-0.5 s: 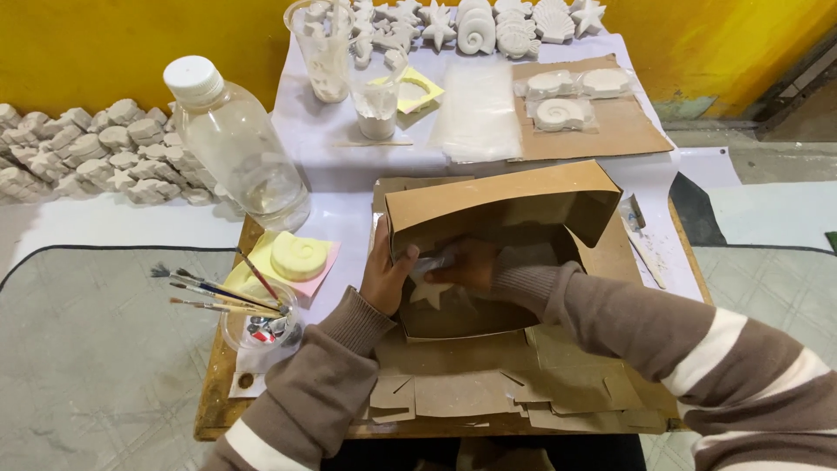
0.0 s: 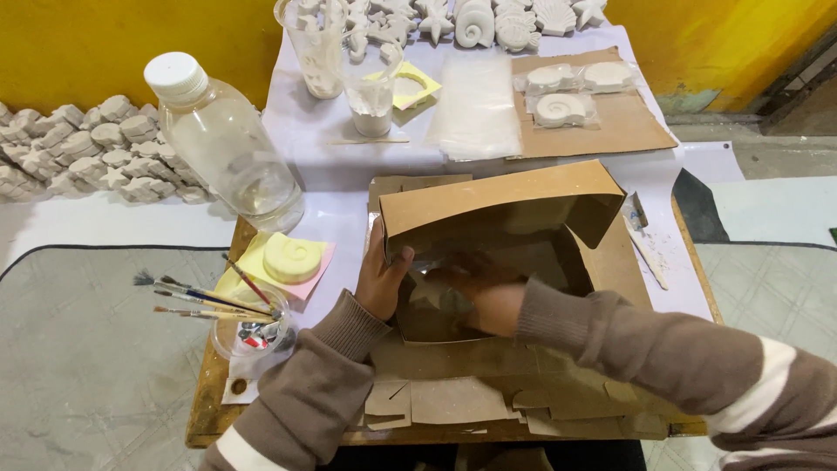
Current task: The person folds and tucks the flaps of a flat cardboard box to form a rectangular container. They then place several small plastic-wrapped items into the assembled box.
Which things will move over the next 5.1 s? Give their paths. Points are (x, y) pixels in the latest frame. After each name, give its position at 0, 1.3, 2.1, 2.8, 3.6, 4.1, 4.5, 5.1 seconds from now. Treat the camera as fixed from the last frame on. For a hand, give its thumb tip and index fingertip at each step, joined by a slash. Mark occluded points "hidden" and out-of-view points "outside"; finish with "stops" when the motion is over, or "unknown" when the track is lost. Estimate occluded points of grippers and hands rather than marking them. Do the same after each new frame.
plastic-wrapped plaster seashell: (607, 76) (592, 75) (778, 116) (483, 280) (491, 281) (527, 277) (514, 275) (522, 264)
left hand: (407, 241)/(395, 200) (400, 266)/(401, 238) (403, 255)/(397, 220) (409, 249)/(389, 201) (408, 249)/(393, 204) (406, 249)/(393, 204) (407, 249)/(395, 204) (404, 252)/(396, 211)
right hand: (460, 288)/(448, 256) (588, 97)/(583, 58) (761, 91)/(753, 137) (468, 282)/(460, 253) (471, 272)/(464, 248) (528, 264)/(527, 230) (482, 245)/(499, 253) (587, 218)/(571, 209)

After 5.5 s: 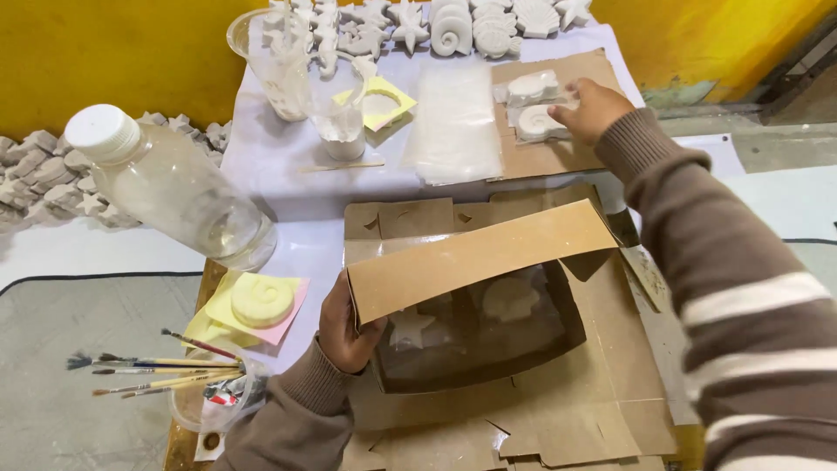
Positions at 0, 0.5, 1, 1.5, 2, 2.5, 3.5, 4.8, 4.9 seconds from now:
plastic-wrapped plaster spiral shell: (541, 122) (538, 124) (528, 127) (584, 69) (509, 326) (511, 339) (523, 318) stops
plastic-wrapped plaster fish: (530, 88) (530, 88) (530, 88) (530, 88) (530, 88) (530, 88) (515, 92) (527, 363) (443, 362)
left hand: (379, 312)/(375, 267) (380, 313)/(378, 270) (383, 312)/(378, 266) (381, 309)/(374, 257) (381, 304)/(373, 251) (383, 303)/(373, 249) (379, 306)/(380, 271) (376, 302)/(370, 253) (377, 302)/(369, 251)
right hand: (549, 109)/(569, 88) (530, 149)/(554, 115) (509, 144)/(547, 133) (588, 72)/(594, 73) (516, 340)/(530, 321) (510, 332)/(509, 302) (527, 91)/(508, 74) (553, 371)/(528, 321) (463, 372)/(448, 340)

